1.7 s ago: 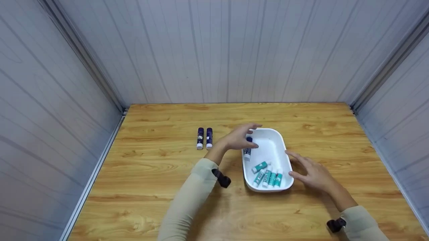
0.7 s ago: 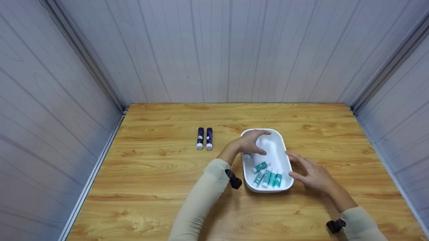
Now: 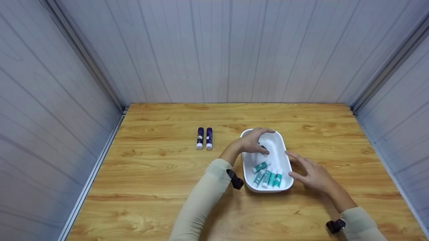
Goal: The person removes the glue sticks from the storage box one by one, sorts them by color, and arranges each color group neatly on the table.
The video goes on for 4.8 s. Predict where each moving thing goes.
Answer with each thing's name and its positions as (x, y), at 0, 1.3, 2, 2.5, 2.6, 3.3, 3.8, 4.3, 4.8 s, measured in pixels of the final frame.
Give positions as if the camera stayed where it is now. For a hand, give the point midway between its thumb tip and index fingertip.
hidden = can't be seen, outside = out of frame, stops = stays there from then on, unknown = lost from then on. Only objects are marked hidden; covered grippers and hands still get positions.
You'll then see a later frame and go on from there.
dark blue glue stick: (263, 149) (268, 145) (270, 159) (271, 160) (271, 160) (266, 154) (266, 153) (267, 151) (268, 143)
left hand: (269, 141) (265, 142) (264, 151) (267, 154) (266, 154) (266, 153) (263, 153) (264, 150) (265, 142)

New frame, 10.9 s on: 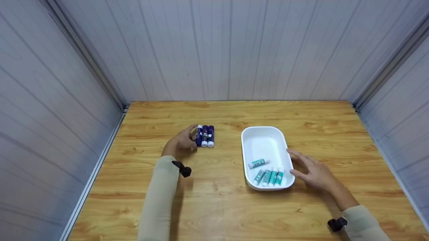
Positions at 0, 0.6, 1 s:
left hand: (195, 135) (194, 132) (207, 128)

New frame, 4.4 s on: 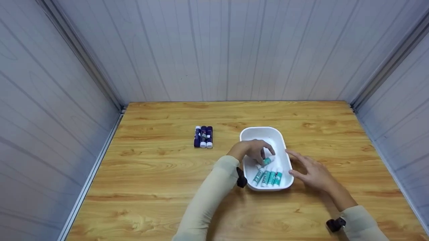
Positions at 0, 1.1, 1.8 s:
green and white glue stick: (266, 162) (266, 162) (267, 152)

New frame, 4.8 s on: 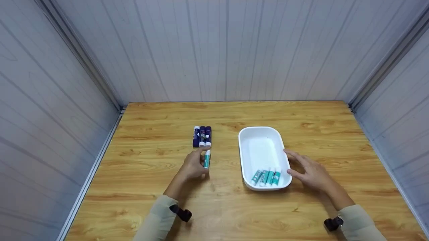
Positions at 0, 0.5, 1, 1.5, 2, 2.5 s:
left hand: (208, 158) (207, 160) (208, 160) (208, 157) (222, 156) (247, 156)

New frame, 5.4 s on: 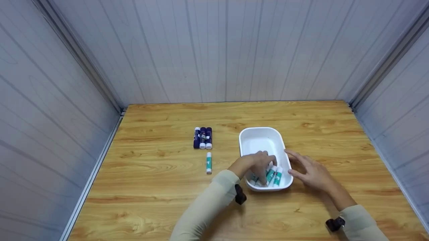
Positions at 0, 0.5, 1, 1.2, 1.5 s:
green and white glue stick: (270, 175) (271, 169) (268, 161) (266, 159) (258, 154)
left hand: (269, 174) (270, 167) (267, 160) (264, 157) (257, 153)

